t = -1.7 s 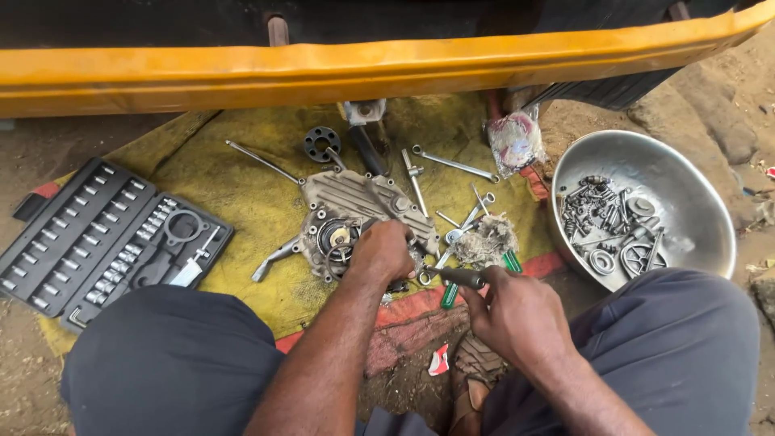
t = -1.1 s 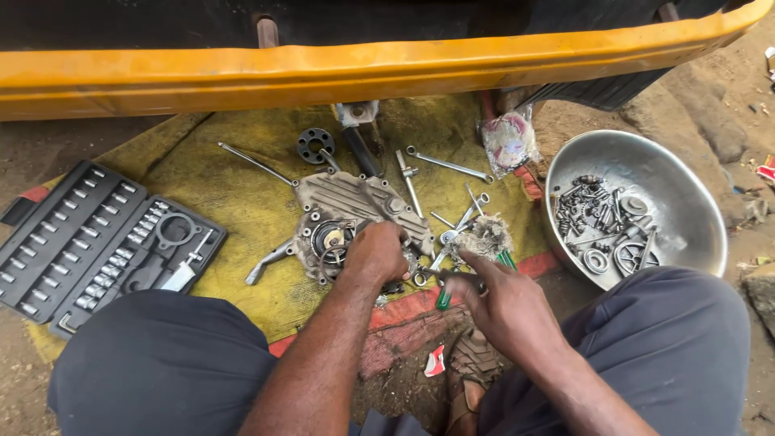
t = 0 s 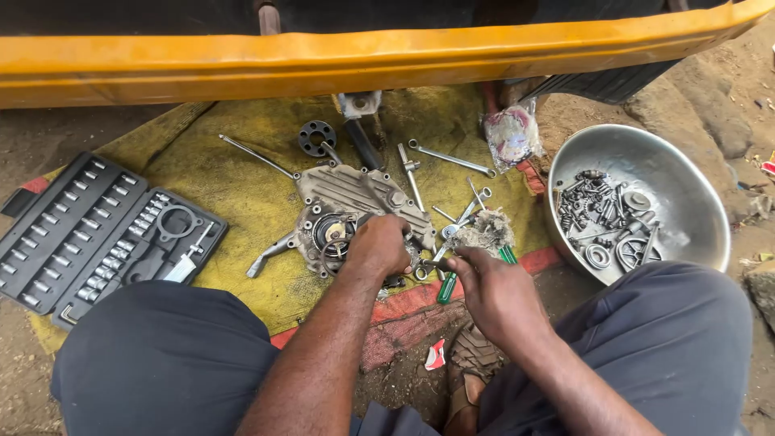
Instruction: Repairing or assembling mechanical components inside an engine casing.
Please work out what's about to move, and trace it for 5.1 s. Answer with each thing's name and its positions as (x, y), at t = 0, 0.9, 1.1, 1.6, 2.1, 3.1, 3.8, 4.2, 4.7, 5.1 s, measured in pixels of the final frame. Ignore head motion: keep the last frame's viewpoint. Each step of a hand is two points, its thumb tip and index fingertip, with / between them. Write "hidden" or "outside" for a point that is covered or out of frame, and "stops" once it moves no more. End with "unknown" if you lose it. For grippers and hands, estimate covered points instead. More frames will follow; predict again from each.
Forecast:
long dark socket: (451, 266) (449, 268) (449, 270) (447, 272) (442, 269) hidden hidden hidden (415, 243) (414, 242)
left hand: (406, 262)/(406, 234) (399, 262)/(402, 227) (400, 264)/(402, 228) (399, 261)/(400, 227) (403, 266)/(400, 222) (417, 252)/(421, 240) (418, 257)/(420, 235) (380, 221)/(396, 186) (353, 219)/(344, 197) (348, 220)/(341, 202)
right hand: (457, 265)/(461, 255) (451, 261)/(457, 253) (448, 280)/(450, 255) (442, 272)/(452, 270) (438, 272)/(447, 268) (420, 243)/(431, 226) (416, 241)/(423, 232) (430, 252)/(418, 235) (433, 260)/(424, 239) (429, 268)/(419, 236)

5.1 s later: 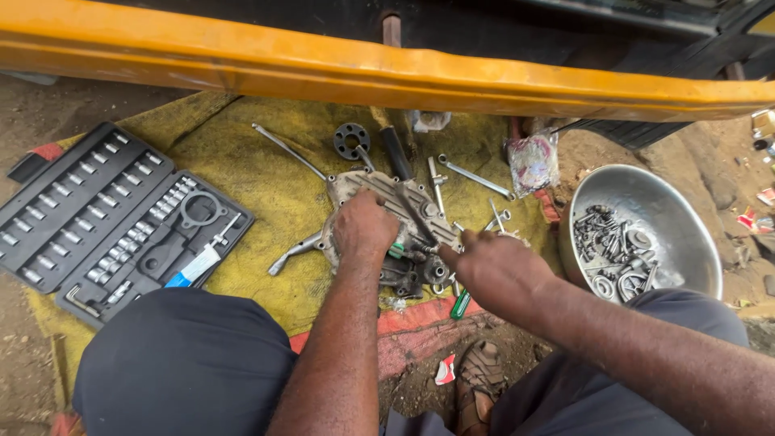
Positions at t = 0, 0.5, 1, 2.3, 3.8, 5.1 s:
long dark socket: (454, 254) (453, 253) (452, 252) (470, 286) hidden hidden
left hand: (384, 223)/(377, 204) (386, 228)/(380, 220) (390, 221)/(382, 210) (435, 269)/(466, 242) (452, 307)/(458, 289) (450, 308)/(456, 292)
right hand: (464, 280)/(456, 248) (464, 271)/(464, 259) (459, 248)/(481, 251) (470, 293)/(489, 286) (467, 297)/(493, 303) (463, 297)/(472, 288)

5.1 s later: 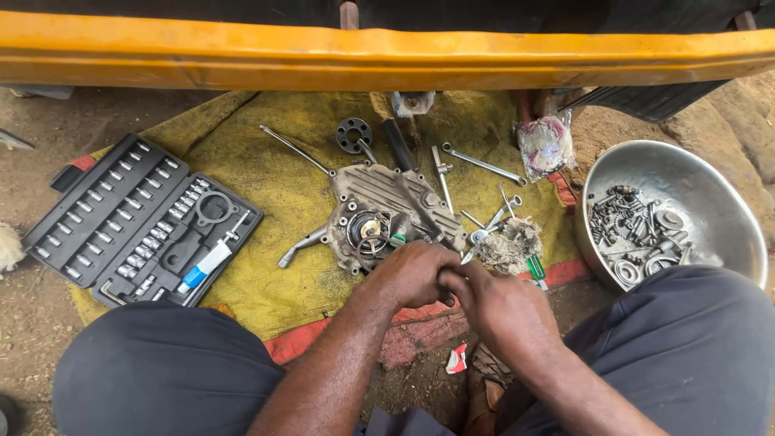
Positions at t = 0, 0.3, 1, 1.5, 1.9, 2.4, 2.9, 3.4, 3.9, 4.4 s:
long dark socket: hidden hidden hidden hidden hidden hidden (495, 227) (424, 177) (452, 183) (494, 208)
ratchet wrench: hidden hidden hidden hidden hidden hidden hidden hidden (525, 159) (567, 186)
left hand: (447, 295)/(453, 279) (450, 309)/(457, 281) (450, 286)/(452, 279) (441, 281)/(448, 276) (410, 223)/(413, 200) (381, 241)/(377, 234) (467, 247)/(475, 214) (425, 205)/(420, 182) (465, 194)/(452, 185) (507, 226)/(495, 216)
right hand: (456, 283)/(467, 274) (455, 297)/(452, 274) (446, 293)/(448, 259) (451, 270)/(459, 268) (456, 289)/(453, 280) (436, 275)/(458, 280) (499, 238)/(504, 221) (491, 228)/(469, 218) (511, 169)/(523, 161) (568, 210)/(570, 178)

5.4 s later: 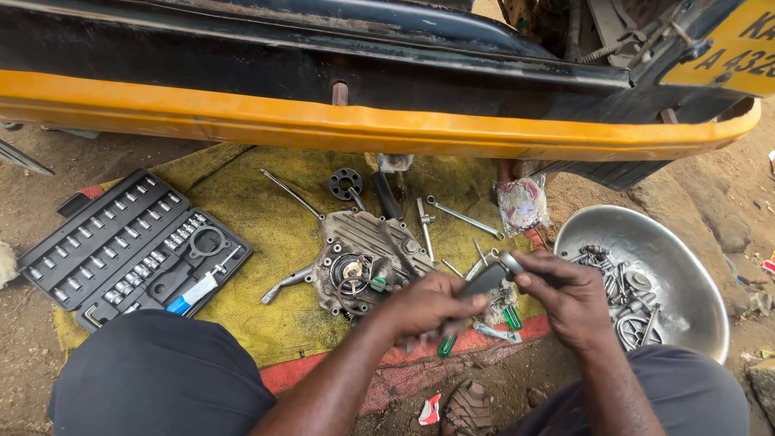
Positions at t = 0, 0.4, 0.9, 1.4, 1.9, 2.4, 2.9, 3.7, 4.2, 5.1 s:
long dark socket: (482, 282) (454, 274) (448, 288) (450, 301) (441, 298) (438, 312) (433, 304) (427, 291) (458, 328) (453, 329)
ratchet wrench: (511, 264) (481, 274) (469, 287) (470, 297) (464, 309) (450, 317) (439, 245) (472, 272) (505, 316) (509, 317)
left hand: (486, 304)/(492, 316) (454, 285)/(456, 272) (442, 301)/(450, 297) (447, 316)/(454, 313) (428, 299)/(440, 271) (346, 246)/(300, 247) (362, 252)/(310, 227) (362, 241)/(307, 229) (359, 245)/(305, 225) (362, 242)/(304, 222)
right hand: (520, 284)/(515, 264) (478, 299)/(479, 258) (483, 292)/(468, 269) (482, 288)/(467, 278) (434, 311)/(440, 287) (443, 324)/(424, 300) (444, 306)/(425, 297) (444, 299)/(439, 267) (471, 342)/(448, 313) (470, 341)/(464, 311)

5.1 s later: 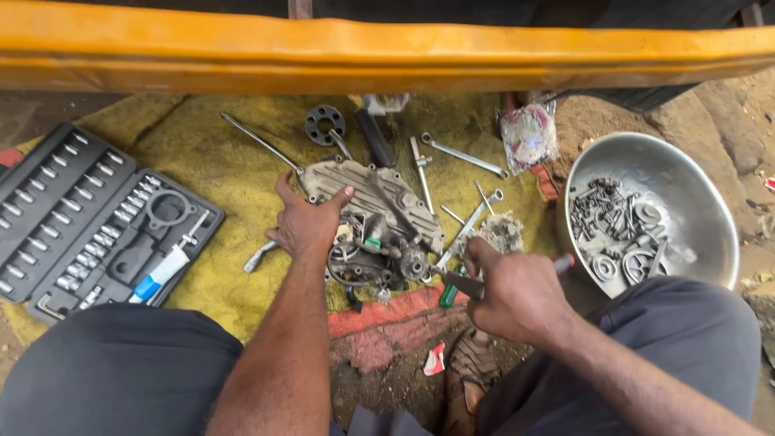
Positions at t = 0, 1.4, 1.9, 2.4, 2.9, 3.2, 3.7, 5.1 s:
long dark socket: (463, 285) hidden (421, 300) (451, 275) (481, 250) (499, 235) stops
ratchet wrench: (533, 277) (428, 251) (469, 276) (502, 278) (544, 223) (527, 213) stops
left hand: (355, 192)/(286, 172) (356, 192)/(289, 173) (349, 191)/(284, 173) (346, 188)/(289, 176) (378, 245)/(363, 222) (388, 288)/(395, 264) (392, 281)/(393, 255) (475, 244)/(468, 228)
right hand: (484, 299)/(477, 267) (436, 305)/(431, 294) (432, 310)/(429, 288) (448, 318)/(436, 298) (500, 211)/(491, 197) (451, 266)/(448, 263) (399, 295)/(409, 284) (474, 265)/(488, 237)

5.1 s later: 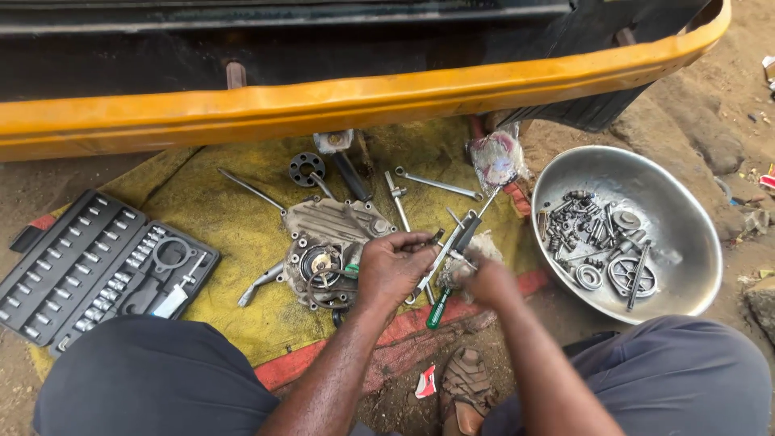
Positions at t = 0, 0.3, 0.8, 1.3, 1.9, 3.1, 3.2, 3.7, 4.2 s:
dirty white rag: (476, 258) (474, 260) (495, 277) (454, 306) (452, 326) (512, 268) (483, 260) (487, 269) (440, 277)
small metal shaft: (424, 243) (420, 250) (439, 262) (442, 276) hidden (451, 260) (443, 257) (430, 234) (374, 207)
left hand: (434, 252)/(429, 239) (434, 258)/(430, 250) (439, 277)/(432, 261) (448, 293)/(450, 273) (461, 299)/(460, 288) (447, 270)/(446, 254) (450, 272)/(450, 254) (433, 247)/(430, 235) (373, 208)/(371, 190)
right hand: (454, 279)/(467, 251) (467, 281)/(467, 272) (569, 212)/(554, 227) (468, 279)/(467, 271) (476, 308)/(478, 299) (550, 243)/(541, 227) (508, 261)/(501, 242) (533, 245)/(532, 229) (395, 321)/(392, 314)

